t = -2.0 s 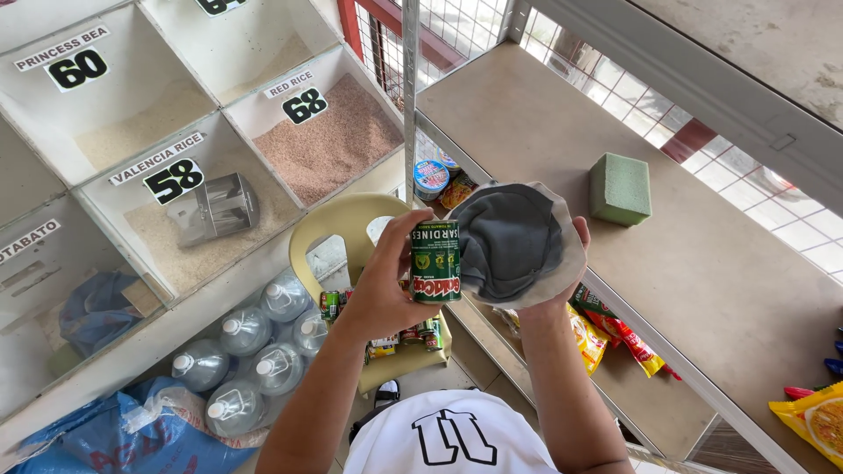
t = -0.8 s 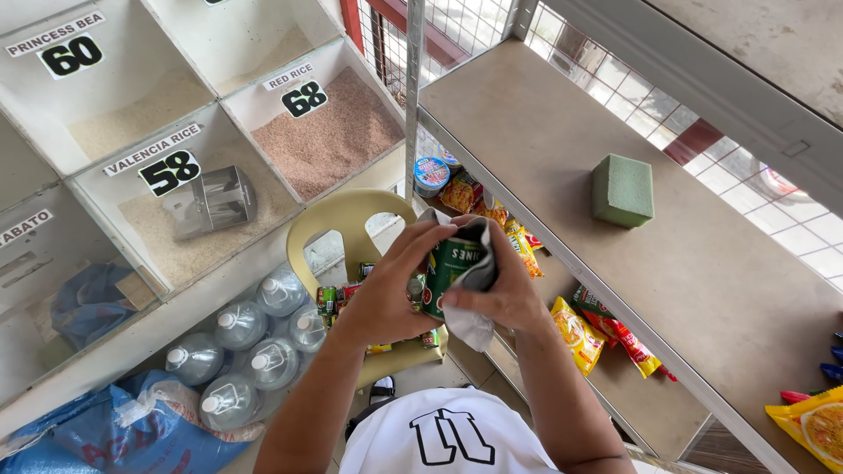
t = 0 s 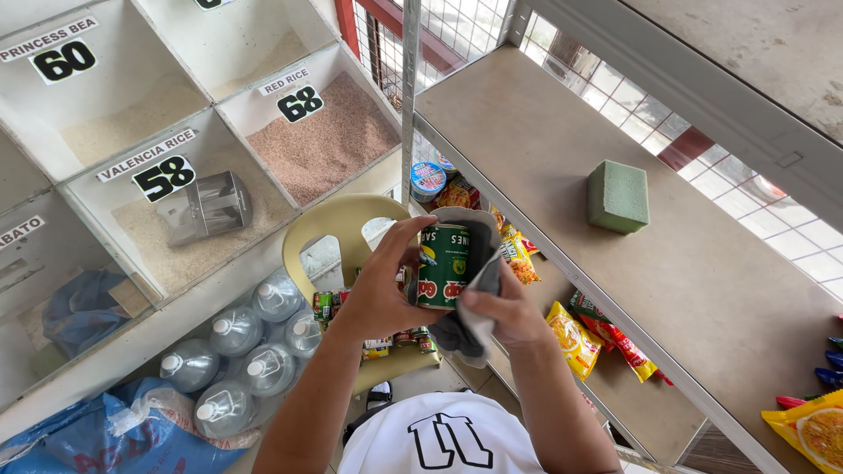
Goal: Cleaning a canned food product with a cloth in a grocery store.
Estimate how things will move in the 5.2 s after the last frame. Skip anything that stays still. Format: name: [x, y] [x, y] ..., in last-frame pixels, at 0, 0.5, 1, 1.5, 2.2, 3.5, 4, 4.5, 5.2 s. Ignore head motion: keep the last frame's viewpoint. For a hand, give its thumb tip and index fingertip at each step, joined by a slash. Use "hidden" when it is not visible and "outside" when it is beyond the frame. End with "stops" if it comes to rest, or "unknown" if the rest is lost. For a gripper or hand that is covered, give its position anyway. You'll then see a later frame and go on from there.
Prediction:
green sardine can: [443, 267] [450, 278] [449, 286] [443, 266] [449, 275] [446, 269] [444, 273] [454, 289] [443, 270]
gray and white cloth: [477, 279] [474, 278] [486, 273] [513, 260] [473, 281] [469, 276] [468, 282] [486, 274] [513, 252]
left hand: [444, 309]/[433, 218] [450, 312]/[453, 227] [450, 321]/[460, 237] [448, 307]/[435, 213] [449, 318]/[455, 225] [446, 309]/[439, 216] [443, 308]/[440, 218] [456, 323]/[466, 231] [452, 317]/[428, 227]
right hand: [462, 303]/[465, 247] [431, 303]/[450, 219] [459, 258]/[454, 239] [494, 249]/[482, 242] [436, 328]/[454, 230] [443, 326]/[470, 225] [445, 329]/[457, 222] [473, 267]/[475, 239] [519, 219]/[505, 230]

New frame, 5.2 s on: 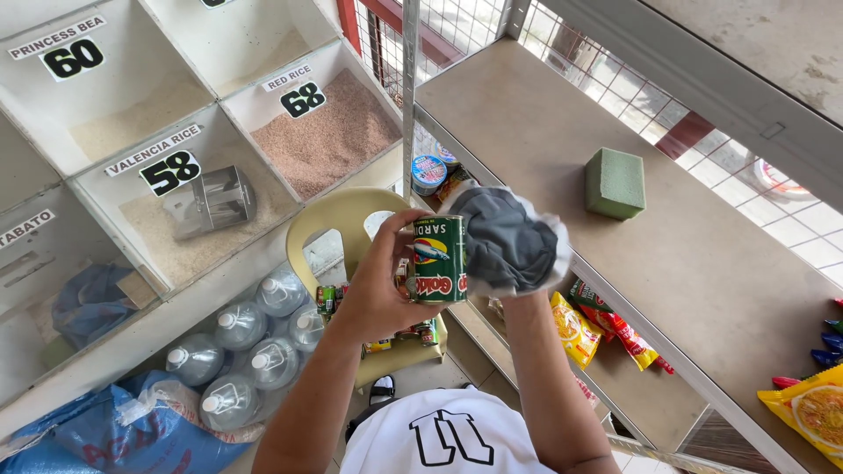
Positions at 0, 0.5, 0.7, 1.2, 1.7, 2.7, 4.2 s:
green sardine can: [439, 259] [434, 258] [432, 255] [437, 266] [445, 280] [445, 282] [436, 272]
gray and white cloth: [508, 241] [504, 245] [498, 251] [472, 253] [480, 251] [477, 259] [471, 276]
left hand: [448, 306]/[423, 216] [441, 300]/[421, 212] [438, 303]/[417, 211] [445, 305]/[430, 214] [447, 316]/[448, 229] [442, 319]/[448, 232] [436, 315]/[431, 224]
right hand: [514, 207]/[500, 219] [544, 229]/[502, 207] [536, 263]/[503, 240] [441, 329]/[459, 230] [456, 250]/[461, 234] [454, 275]/[463, 249] [437, 330]/[445, 223]

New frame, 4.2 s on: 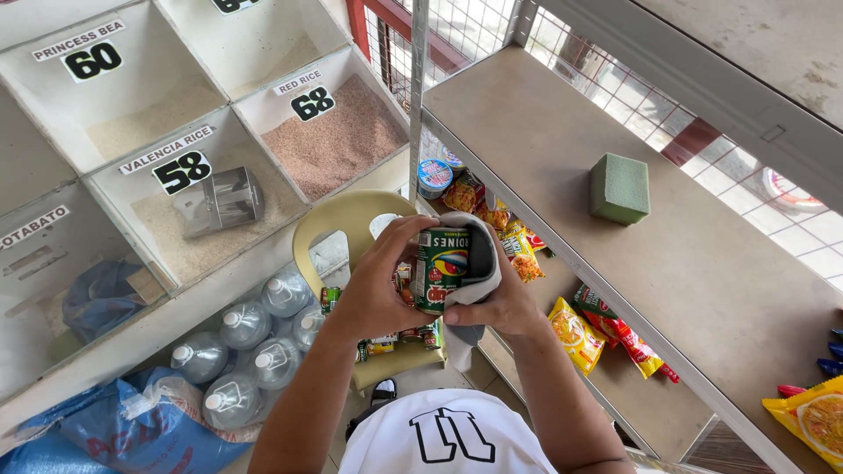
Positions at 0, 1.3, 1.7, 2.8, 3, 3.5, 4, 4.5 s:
green sardine can: [441, 270] [446, 281] [450, 287] [450, 281] [447, 282] [444, 278] [447, 274] [443, 271]
left hand: [440, 312]/[437, 222] [441, 319]/[447, 227] [442, 319]/[460, 239] [447, 318]/[456, 230] [450, 320]/[462, 234] [441, 315]/[456, 228] stops
right hand: [441, 326]/[451, 222] [445, 337]/[459, 238] [445, 309]/[461, 239] [456, 287]/[473, 217] [452, 274]/[464, 220] [483, 239]/[478, 239] [450, 293]/[460, 232] [437, 285]/[461, 213]

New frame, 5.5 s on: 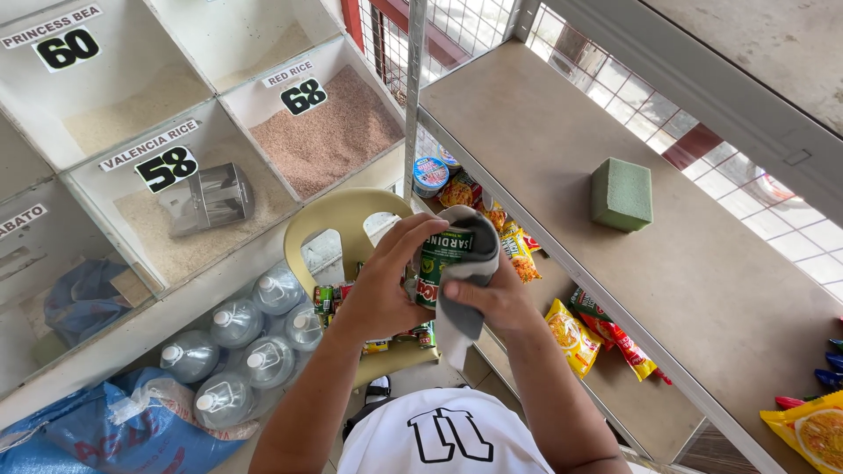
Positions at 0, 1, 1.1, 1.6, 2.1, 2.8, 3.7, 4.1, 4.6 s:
gray and white cloth: [470, 274] [493, 268] [501, 261] [476, 270] [473, 286] [482, 279] [469, 281] [499, 266] [472, 280]
left hand: [447, 303]/[448, 221] [441, 308]/[444, 220] [438, 303]/[430, 211] [446, 308]/[446, 221] [446, 315]/[451, 229] [442, 303]/[438, 215] [429, 310]/[460, 232] [438, 310]/[435, 220] [426, 310]/[452, 226]
right hand: [445, 301]/[461, 242] [493, 218]/[487, 222] [486, 234]/[483, 229] [464, 261]/[466, 229] [439, 311]/[452, 239] [491, 259]/[463, 246] [440, 272]/[455, 232] [514, 210]/[482, 223] [450, 271]/[467, 222]

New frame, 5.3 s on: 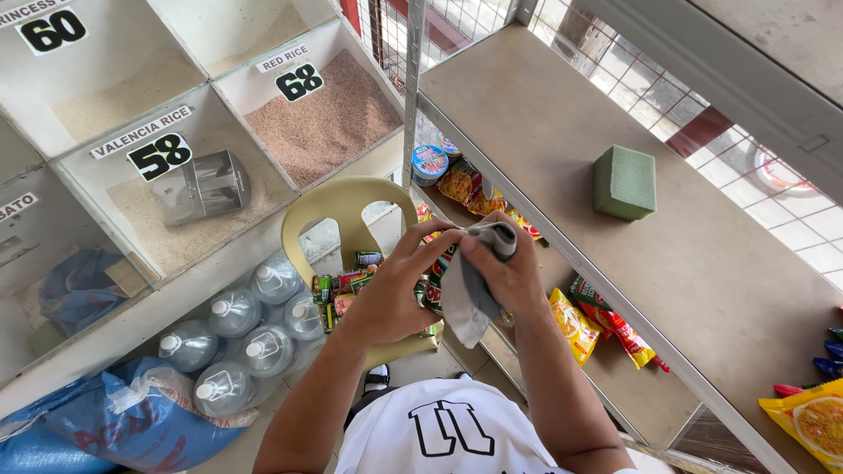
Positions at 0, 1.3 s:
right hand: [453, 244]/[465, 242] [432, 311]/[455, 223]

